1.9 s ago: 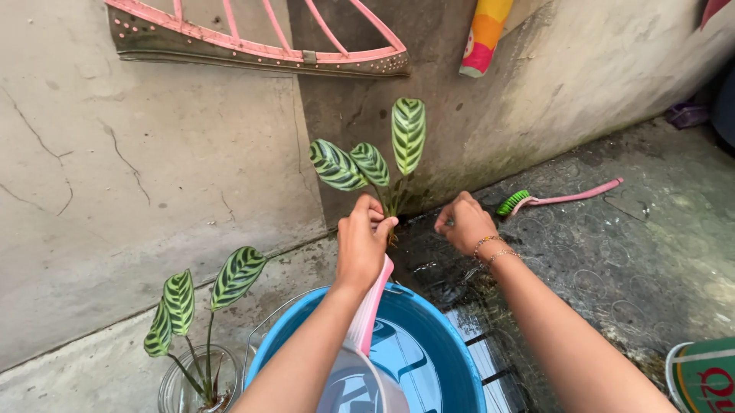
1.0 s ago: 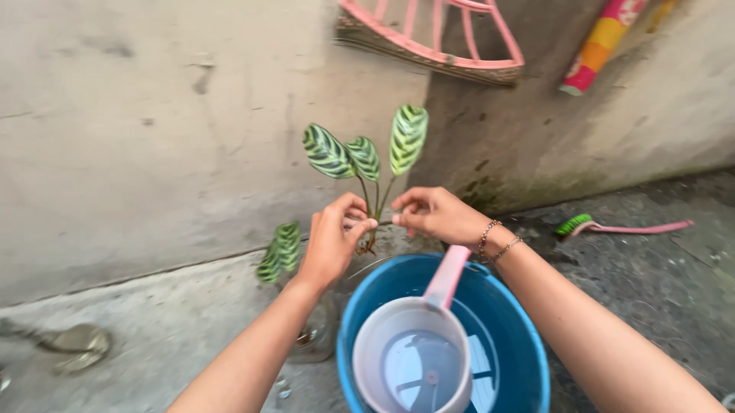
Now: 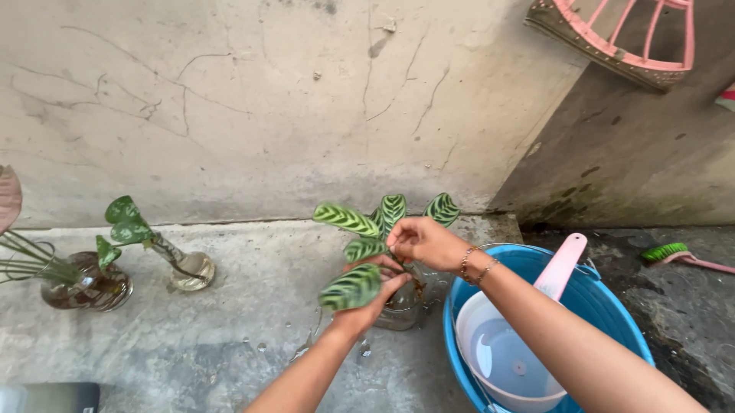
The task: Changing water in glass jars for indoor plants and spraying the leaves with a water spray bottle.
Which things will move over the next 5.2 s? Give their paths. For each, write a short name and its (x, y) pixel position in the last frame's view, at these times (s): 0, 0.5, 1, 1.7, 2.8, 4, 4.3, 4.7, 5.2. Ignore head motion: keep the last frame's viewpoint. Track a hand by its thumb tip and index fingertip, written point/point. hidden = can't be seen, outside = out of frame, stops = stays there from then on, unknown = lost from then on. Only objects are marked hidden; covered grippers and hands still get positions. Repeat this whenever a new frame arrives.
striped calathea cutting with a pale leaf: (365, 255) (341, 248) (355, 246) (369, 241) (360, 260) (368, 261) (373, 258) (369, 259) (377, 255)
striped calathea cutting with three dark leaves: (404, 216) (397, 232) (414, 233) (427, 224) (420, 224) stops
left hand: (408, 278)/(401, 274) (375, 275)/(367, 271) (381, 279)/(373, 279) (383, 271)/(377, 267) (380, 288)/(364, 289) (385, 275)/(376, 275) (390, 275)/(376, 276) (392, 277)/(360, 255) (367, 307)/(347, 268)
right hand: (394, 250)/(390, 248) (403, 255)/(402, 255) (419, 261)/(426, 254) (388, 250)/(389, 248) (406, 254)/(405, 247) (400, 284)/(402, 278) (404, 273)/(408, 270) (391, 265)/(395, 261) (395, 269)/(406, 259)

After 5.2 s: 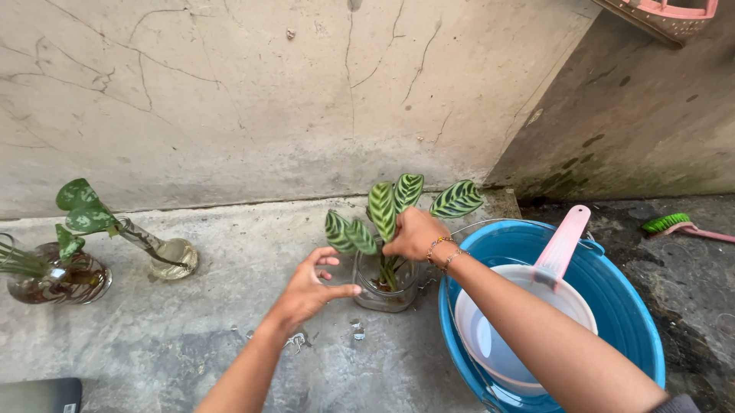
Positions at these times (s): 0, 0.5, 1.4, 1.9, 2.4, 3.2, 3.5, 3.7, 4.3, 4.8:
striped calathea cutting with a pale leaf: (367, 237) (362, 253) (365, 234) (153, 263) stops
striped calathea cutting with three dark leaves: (416, 203) (416, 203) (416, 203) (416, 203) (416, 203) (416, 203) (298, 223) (291, 222) (306, 226) (295, 216)
wide clear glass jar: (386, 282) (386, 282) (386, 282) (392, 288) (360, 294) (285, 296) stops
left hand: (359, 293)/(337, 252) (353, 278)/(340, 241) (389, 291)/(380, 278) (363, 291)/(368, 290) (334, 309)/(339, 301) (279, 317)/(268, 311) (269, 306)/(274, 297) (279, 305)/(277, 302) (273, 290)/(273, 285) (274, 295)/(272, 293)
right hand: (388, 252)/(399, 241) (390, 257)/(399, 250) (410, 268)/(407, 267) (417, 282)/(413, 284) (409, 262)/(395, 259) (303, 258)/(316, 247) (300, 254)/(305, 249) (300, 245)/(300, 243) (317, 262)/(318, 259) (301, 246)/(302, 242)

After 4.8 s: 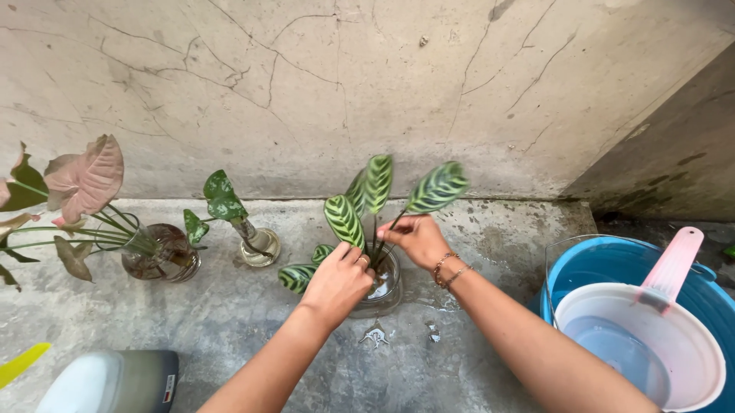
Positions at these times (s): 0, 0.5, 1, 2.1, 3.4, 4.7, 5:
striped calathea cutting with three dark leaves: (390, 206) (415, 179) (392, 173) (378, 157) (384, 147) (403, 158) (404, 156)
left hand: (360, 281)/(356, 278) (355, 278)/(356, 274) (389, 228)/(383, 226) (384, 207)/(377, 211) (394, 194)/(388, 203) (412, 206)/(402, 216) (412, 207)/(403, 215)
right hand: (381, 235)/(380, 231) (414, 191)/(410, 193) (402, 199)/(402, 195) (399, 241)/(404, 235) (429, 249)/(435, 245) (425, 217)/(431, 212) (442, 199)/(444, 198)

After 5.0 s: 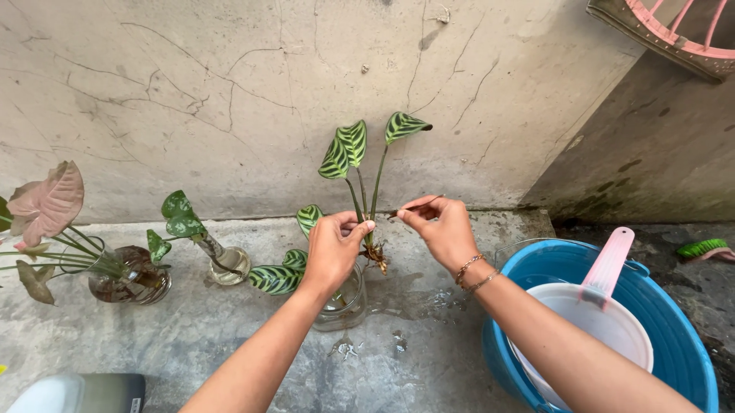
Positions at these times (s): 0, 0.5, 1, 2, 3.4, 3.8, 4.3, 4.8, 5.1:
striped calathea cutting with three dark leaves: (365, 176) (357, 180) (352, 204) (352, 234) (364, 238) (360, 235) (353, 232) stops
left hand: (372, 222)/(365, 230) (352, 228)/(349, 230) (337, 253)/(335, 246) (345, 270)/(336, 284) (337, 283)/(340, 273) (339, 280)/(336, 275) (367, 251)/(363, 243) (480, 227)/(476, 216) (531, 215)/(528, 207)
right hand: (402, 214)/(404, 213) (393, 221)/(393, 219) (386, 225)/(386, 225) (390, 250)/(390, 248) (385, 274)/(386, 275) (386, 271)/(384, 274) (412, 260)/(409, 258) (506, 211)/(501, 211) (604, 206)/(604, 201)

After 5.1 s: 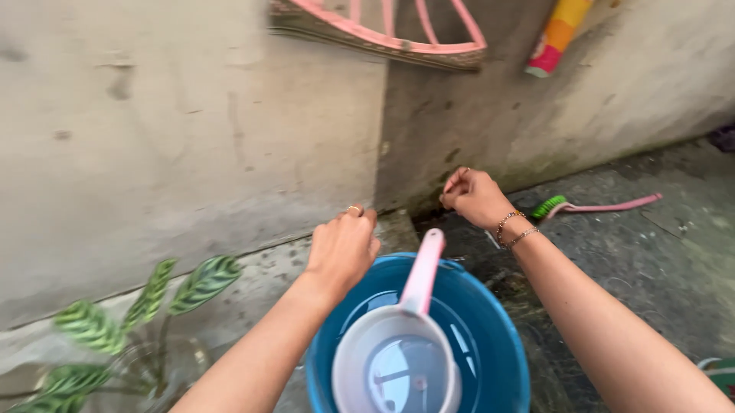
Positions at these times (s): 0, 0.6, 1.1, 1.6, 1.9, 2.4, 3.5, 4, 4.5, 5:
pink plastic water dipper: (396, 363) (396, 363) (396, 363) (417, 375) (403, 348) (390, 329) outside outside outside (128, 270)
left hand: (367, 238)/(363, 230) (389, 234)/(384, 226) (364, 249)/(357, 238) (320, 323)/(306, 308) (294, 347)/(286, 328) (223, 360)/(216, 350) (137, 389)/(142, 377) (138, 372)/(142, 367) (156, 374)/(156, 367) (238, 342)/(225, 337)
right hand: (445, 202)/(445, 197) (477, 231)/(476, 206) (408, 262)/(403, 240) (453, 330)/(462, 296) (458, 378)/(455, 338) (458, 311)/(477, 291) (124, 334)/(192, 318) (155, 321)/(217, 302) (165, 316)/(214, 302) (283, 231)/(318, 271)

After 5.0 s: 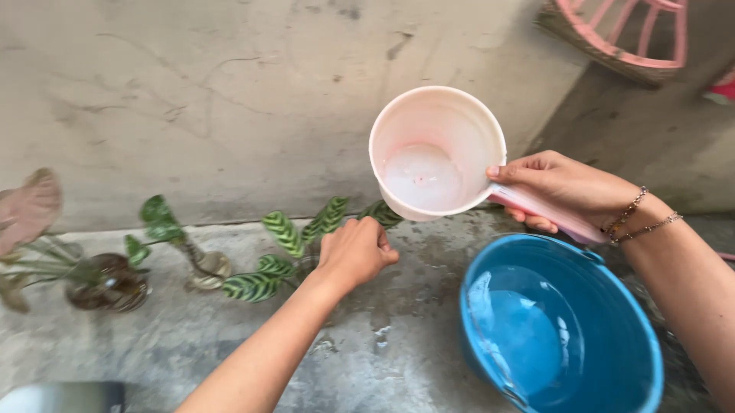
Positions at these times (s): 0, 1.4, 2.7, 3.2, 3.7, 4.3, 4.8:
pink plastic water dipper: (438, 153) (529, 299) (511, 237) (666, 212) (660, 324) (623, 310) (625, 274)
blue plastic bucket: (560, 327) (552, 333) (499, 265) stops
left hand: (391, 257)/(379, 252) (461, 299)/(441, 266) (448, 232)/(439, 198) (603, 226)/(577, 213) (567, 268)/(559, 251) (563, 255)/(556, 243) (538, 240)/(534, 231)
right hand: (488, 167)/(501, 205) (559, 297)/(589, 315) (548, 253)/(560, 277) (713, 249)/(705, 268) (674, 328)/(680, 319) (634, 301)/(652, 304) (624, 278)/(636, 284)

